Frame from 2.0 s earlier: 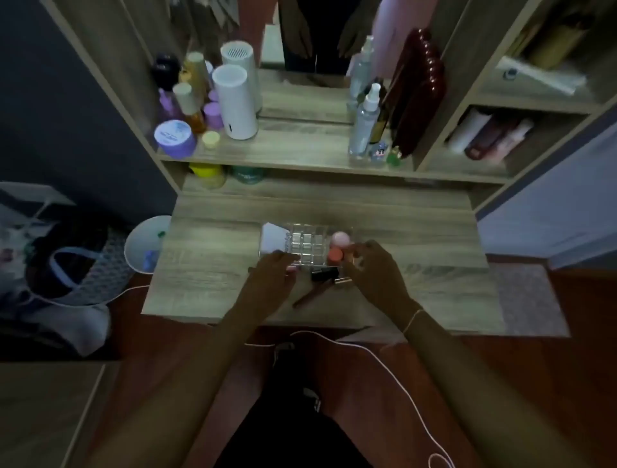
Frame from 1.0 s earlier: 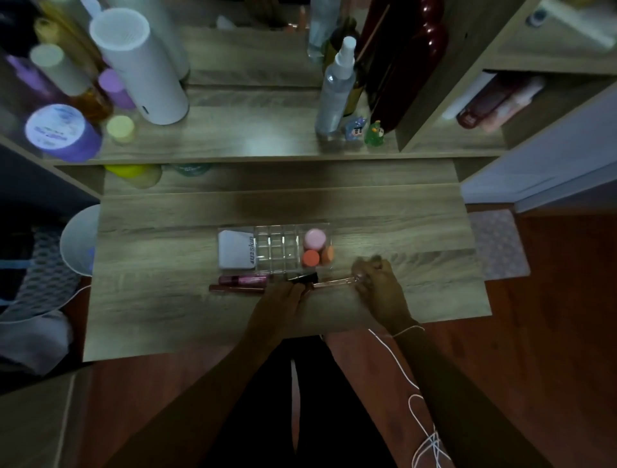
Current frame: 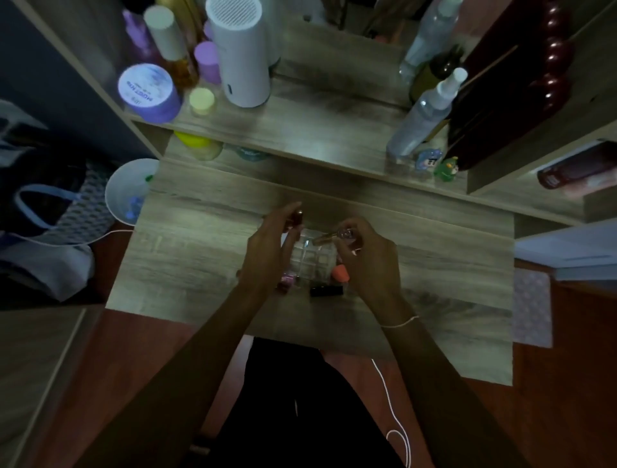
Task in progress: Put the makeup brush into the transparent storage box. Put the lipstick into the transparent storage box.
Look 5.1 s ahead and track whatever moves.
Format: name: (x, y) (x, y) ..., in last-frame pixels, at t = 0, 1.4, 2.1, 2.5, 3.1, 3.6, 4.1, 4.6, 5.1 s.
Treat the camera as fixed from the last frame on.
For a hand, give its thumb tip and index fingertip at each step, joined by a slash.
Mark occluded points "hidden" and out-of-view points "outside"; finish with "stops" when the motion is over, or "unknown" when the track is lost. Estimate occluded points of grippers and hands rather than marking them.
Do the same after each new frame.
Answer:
rose-gold makeup brush: (333, 236) (318, 236) stops
brown lipstick tube: (293, 221) (300, 232) stops
slim reddish-brown lipstick: (247, 277) (247, 277) (258, 292) (270, 290) (294, 288) (296, 271) (285, 252) (290, 250) (295, 250)
black lipstick: (326, 290) (326, 290) (324, 300) (325, 304) (343, 260) (345, 242) (334, 239) stops
left hand: (299, 228)/(295, 204) (264, 267)/(264, 260) (276, 312)/(282, 299) (288, 303)/(295, 287) (295, 244)/(294, 238) (288, 261)/(297, 245) (295, 253)/(296, 248) (295, 254)/(294, 248) (299, 256)/(295, 254)
right hand: (335, 238)/(339, 227) (334, 268)/(338, 258) (330, 305)/(328, 290) (317, 305)/(324, 300) (334, 262)/(340, 253) (339, 250)/(344, 242) (327, 246)/(334, 239) (325, 251)/(334, 239) (328, 251)/(335, 243)

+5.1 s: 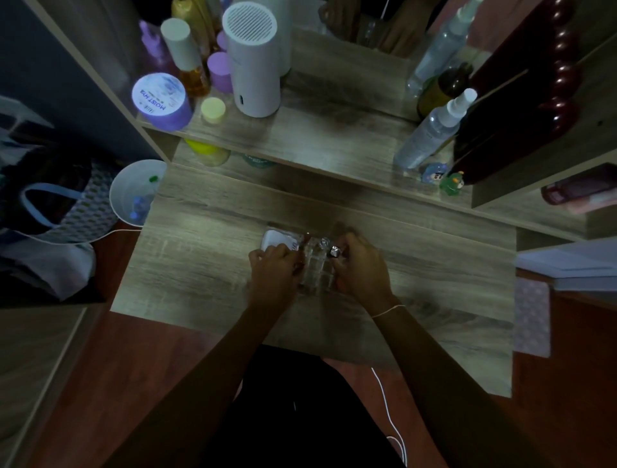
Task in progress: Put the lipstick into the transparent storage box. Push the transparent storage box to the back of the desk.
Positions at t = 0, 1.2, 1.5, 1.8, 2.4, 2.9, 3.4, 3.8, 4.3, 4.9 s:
pink lip gloss tube: (281, 301) (281, 301) (281, 301) (251, 284) (260, 295) (324, 265) (320, 259) stops
left hand: (303, 264)/(299, 261) (297, 264)/(291, 256) (248, 264)/(250, 258) (226, 284)/(218, 256) (240, 308)/(240, 259) (247, 309)/(248, 255) (247, 311)/(247, 257) (250, 309)/(250, 258) (248, 309)/(245, 256) (256, 307)/(255, 271)
right hand: (332, 260)/(339, 252) (334, 269)/(339, 255) (293, 297)/(291, 292) (270, 294)/(256, 277) (267, 301)/(265, 286) (321, 269)/(324, 259) (317, 267)/(317, 261) (318, 266)/(318, 258) (377, 279)/(375, 266) (356, 313)/(366, 294)

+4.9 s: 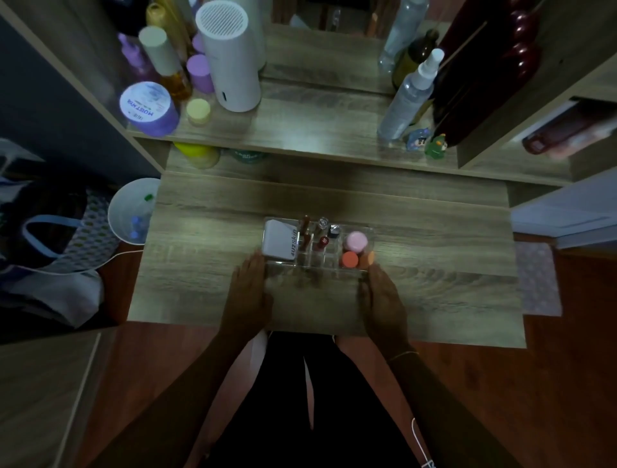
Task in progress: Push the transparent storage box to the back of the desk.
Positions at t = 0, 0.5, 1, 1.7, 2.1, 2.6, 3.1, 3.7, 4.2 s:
transparent storage box: (319, 245) (318, 245) (330, 242) (396, 236) (425, 226) (430, 221) stops
left hand: (267, 296)/(261, 262) (264, 263)/(259, 245) (279, 260)/(271, 245) (345, 250)/(341, 239) (376, 240)/(369, 234) (384, 235)/(377, 224) (388, 232)/(383, 217) (390, 253)/(382, 220) (386, 261)/(382, 228)
right hand: (365, 288)/(372, 269) (374, 267)/(372, 257) (388, 265)/(387, 259) (449, 262)/(445, 258) (478, 250)/(467, 252) (484, 242)/(475, 244) (484, 239)/(477, 241) (454, 266)/(473, 245) (463, 266)/(482, 252)

